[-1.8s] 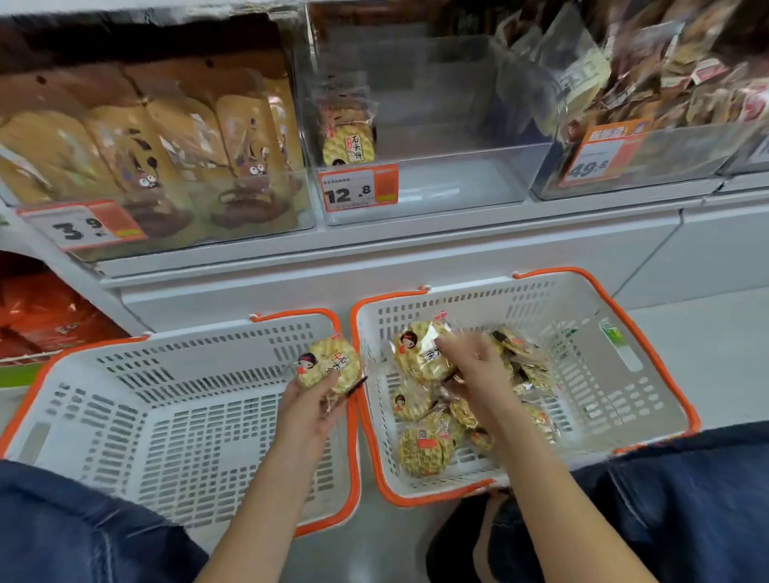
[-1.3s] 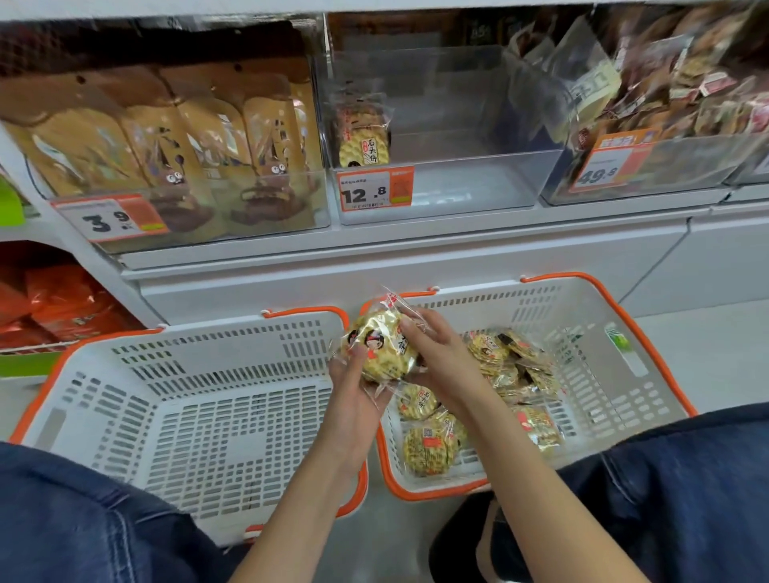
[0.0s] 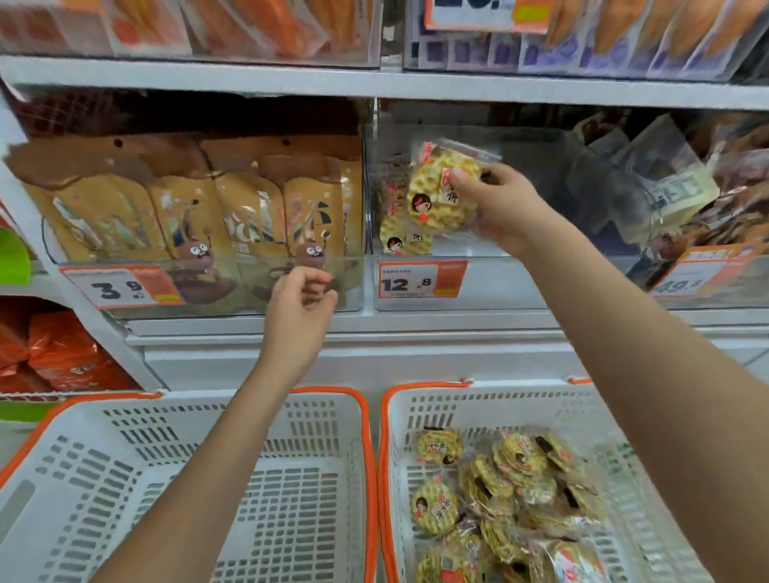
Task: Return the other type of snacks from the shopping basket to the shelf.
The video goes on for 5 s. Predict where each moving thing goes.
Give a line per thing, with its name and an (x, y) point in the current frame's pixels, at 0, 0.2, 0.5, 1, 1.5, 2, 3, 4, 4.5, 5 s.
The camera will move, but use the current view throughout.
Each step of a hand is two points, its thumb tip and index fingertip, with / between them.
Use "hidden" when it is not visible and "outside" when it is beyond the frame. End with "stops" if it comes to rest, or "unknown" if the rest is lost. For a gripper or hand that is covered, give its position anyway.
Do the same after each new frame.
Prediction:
round yellow cracker packet: (445, 189) (411, 234) stops
round yellow cracker packet: (445, 567) (445, 567) (445, 567) (445, 567) (445, 567) (455, 576) (477, 474) (394, 462) (414, 477) (445, 458)
round yellow cracker packet: hidden hidden hidden hidden hidden hidden hidden (359, 478) (359, 465) (379, 474)
left hand: (332, 291)/(332, 278) (333, 309)/(334, 292) (332, 324)/(339, 304) (425, 454)/(435, 441) (428, 555)/(440, 537) (427, 553)/(448, 546) (478, 501)/(455, 476) (358, 457)/(368, 438) (387, 483)/(373, 435) (359, 462)/(370, 444)
right hand: (445, 174)/(456, 173) (409, 239)/(417, 233) (408, 244)/(443, 231) (525, 399)/(523, 381) outside/(461, 524) (478, 576)/(458, 542) (499, 511)/(492, 479) (436, 506)/(413, 490) (426, 514)/(433, 443) (475, 452)/(463, 456)

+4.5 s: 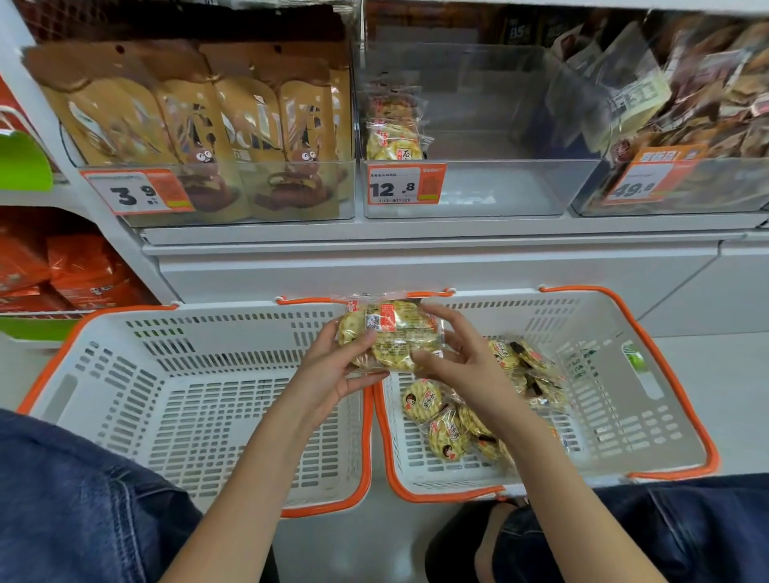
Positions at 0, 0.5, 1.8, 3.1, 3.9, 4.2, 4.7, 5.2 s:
round yellow cracker packet: (399, 333) (423, 310) (408, 358) (399, 139) (390, 132) (393, 136) (399, 149) (399, 149)
round yellow cracker packet: (354, 332) (372, 345) (389, 354) hidden hidden hidden hidden hidden
left hand: (378, 338)/(366, 315) (355, 333)/(364, 324) (430, 374)/(409, 328) (377, 199)/(366, 173) (421, 165)/(421, 136) (423, 164)/(416, 129) (430, 361)/(442, 351) (441, 397)/(444, 398)
right hand: (408, 356)/(414, 304) (446, 303)/(437, 315) (406, 322)/(427, 308) (413, 144)/(405, 142) (424, 137)/(413, 125) (430, 139)/(424, 131) (494, 369)/(474, 347) (465, 399)/(475, 359)

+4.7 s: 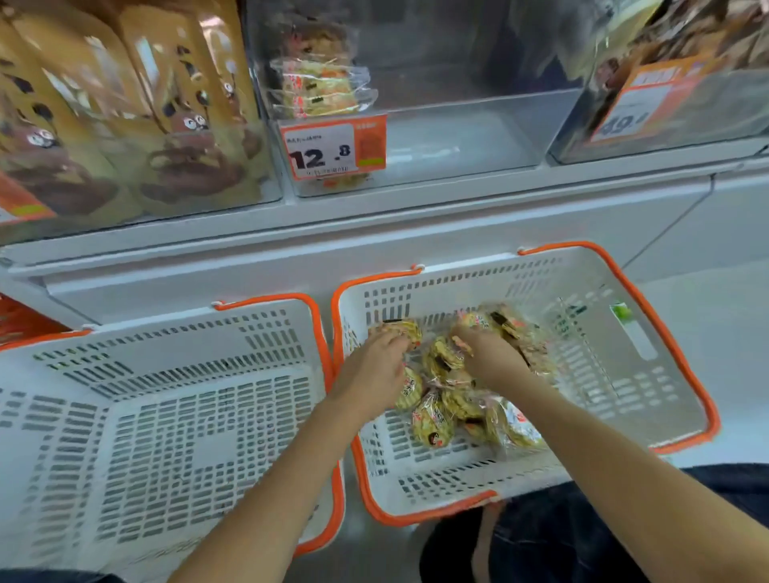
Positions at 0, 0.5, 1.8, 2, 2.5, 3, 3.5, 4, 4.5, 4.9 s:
round yellow cracker packet: (406, 388) (406, 374) (309, 418) (310, 431) (304, 391) (323, 396) (267, 376) (305, 419) hidden hidden
round yellow cracker packet: (472, 325) (477, 323) (300, 391) (303, 385) (434, 306) (350, 356) (332, 385) (342, 432) (324, 438) (322, 440)
left hand: (400, 358)/(413, 343) (421, 387)/(425, 386) (308, 390)/(337, 380) (315, 406)/(323, 370) (308, 421)/(297, 369) (326, 417)/(340, 381) (275, 380)/(259, 343) (287, 379)/(318, 372) (297, 389)/(320, 375) (336, 423)/(331, 382)
right hand: (476, 351)/(451, 327) (448, 380)/(454, 336) (312, 458)/(322, 367) (304, 436)/(325, 327) (423, 326)/(450, 279) (359, 377)/(354, 339) (337, 434)/(360, 325) (397, 417)/(310, 389) (309, 497)/(294, 352) (327, 510)/(298, 345)

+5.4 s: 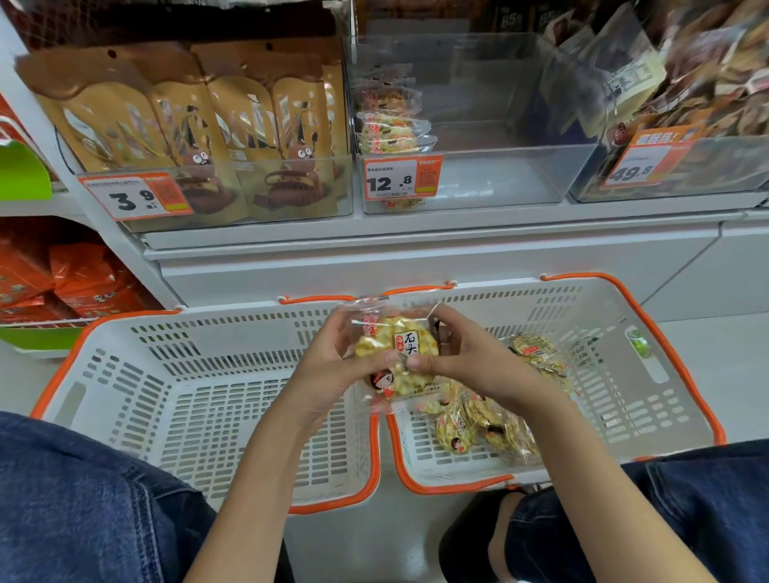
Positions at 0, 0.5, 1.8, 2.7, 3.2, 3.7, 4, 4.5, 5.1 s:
round yellow cracker packet: (395, 356) (505, 79) (436, 106) stops
round yellow cracker packet: (433, 391) (433, 391) (433, 391) (427, 385) (395, 293) (336, 309) (334, 321) (338, 299) (322, 308)
round yellow cracker packet: hidden hidden hidden (501, 387) (442, 260) (382, 263) (408, 266) (396, 264) (352, 308)
left hand: (400, 357)/(383, 308) (378, 185)/(373, 149) (410, 327)/(418, 304) (442, 394)/(410, 404) (382, 263)/(407, 273) (331, 275)/(347, 275) (327, 287)/(338, 274) (325, 264)/(348, 264) (365, 311)/(356, 273)
right hand: (408, 362)/(406, 321) (497, 89)/(525, 67) (504, 307)/(492, 291) (490, 383)/(492, 373) (441, 295)/(436, 255) (390, 272)/(385, 257) (432, 239)/(420, 259) (404, 250)/(411, 251) (340, 275)/(346, 256)

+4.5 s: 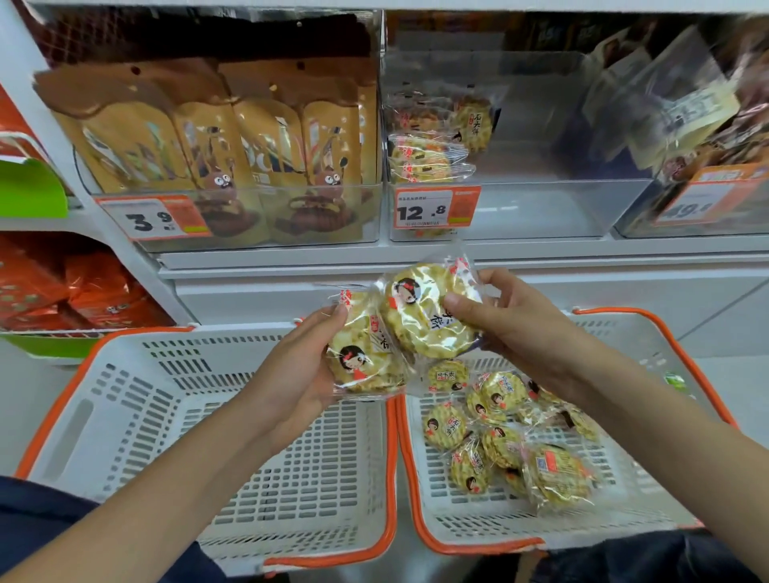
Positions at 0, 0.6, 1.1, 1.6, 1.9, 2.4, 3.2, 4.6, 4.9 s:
round yellow cracker packet: (365, 345) (344, 365) hidden hidden hidden hidden hidden hidden hidden
round yellow cracker packet: (431, 310) (381, 364) (416, 294) (524, 118) (476, 140) stops
round yellow cracker packet: (446, 424) (446, 424) (446, 424) (446, 424) (446, 424) (446, 424) (448, 423) (388, 327) (397, 338)
round yellow cracker packet: (560, 475) (560, 475) (560, 475) (560, 475) (560, 475) (560, 475) (543, 462) (482, 309) (472, 284)
left hand: (352, 307)/(377, 305) (399, 372)/(387, 320) (385, 311)/(365, 286) (342, 264)/(337, 181) (354, 250)/(339, 184) (349, 262)/(338, 200) (467, 458)/(447, 424) (370, 329)/(383, 316) (390, 352)/(399, 323)
right hand: (443, 300)/(447, 293) (372, 327)/(379, 304) (421, 316)/(418, 287) (510, 127)/(537, 108) (478, 149)/(481, 135) (590, 127)/(600, 101) (545, 498)/(521, 434) (484, 304)/(469, 303) (489, 302)/(493, 280)

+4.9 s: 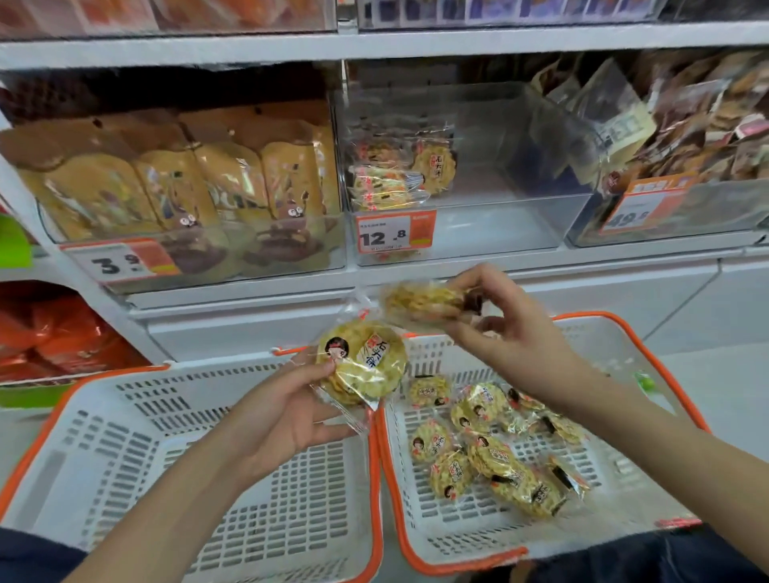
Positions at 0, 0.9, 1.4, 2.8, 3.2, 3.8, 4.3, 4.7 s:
round yellow cracker packet: (425, 304) (417, 375) (408, 370) (440, 177) stops
round yellow cracker packet: (431, 440) (431, 440) (431, 440) (431, 440) (431, 440) (430, 437) (422, 345) (373, 283)
round yellow cracker packet: (490, 456) (490, 456) (490, 456) (490, 456) (490, 456) (480, 449) (480, 329) (467, 281)
left hand: (349, 376)/(363, 345) (367, 356)/(384, 331) (418, 372)/(395, 335) (373, 261)/(376, 203) (423, 380)/(432, 362) (445, 471)/(435, 451) (425, 330)/(411, 318) (355, 314)/(362, 274)
right hand: (444, 319)/(444, 299) (428, 358)/(432, 314) (402, 341)/(407, 297) (464, 158)/(486, 146) (508, 359)/(506, 349) (482, 441)/(497, 447) (490, 312)/(475, 310) (483, 319)/(456, 298)

